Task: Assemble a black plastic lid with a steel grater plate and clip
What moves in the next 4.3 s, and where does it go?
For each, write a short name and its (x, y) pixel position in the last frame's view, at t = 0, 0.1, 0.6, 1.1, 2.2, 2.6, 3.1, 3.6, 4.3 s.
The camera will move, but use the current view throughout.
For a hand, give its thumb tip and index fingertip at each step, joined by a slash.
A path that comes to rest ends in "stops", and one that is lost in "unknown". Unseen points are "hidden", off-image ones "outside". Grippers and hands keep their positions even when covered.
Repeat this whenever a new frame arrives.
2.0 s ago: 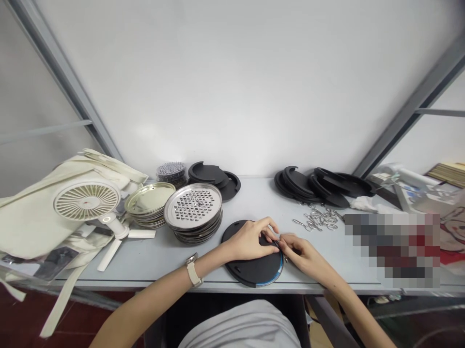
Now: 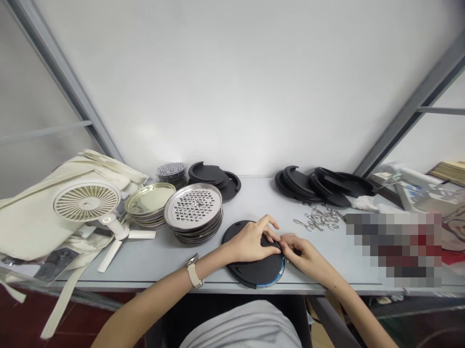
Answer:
left hand: (281, 255)/(280, 232) (280, 254)/(280, 232) (276, 246)/(278, 230) (279, 251)/(279, 236) (278, 249)/(281, 236) (275, 244)/(280, 231) (278, 249)/(281, 238) stops

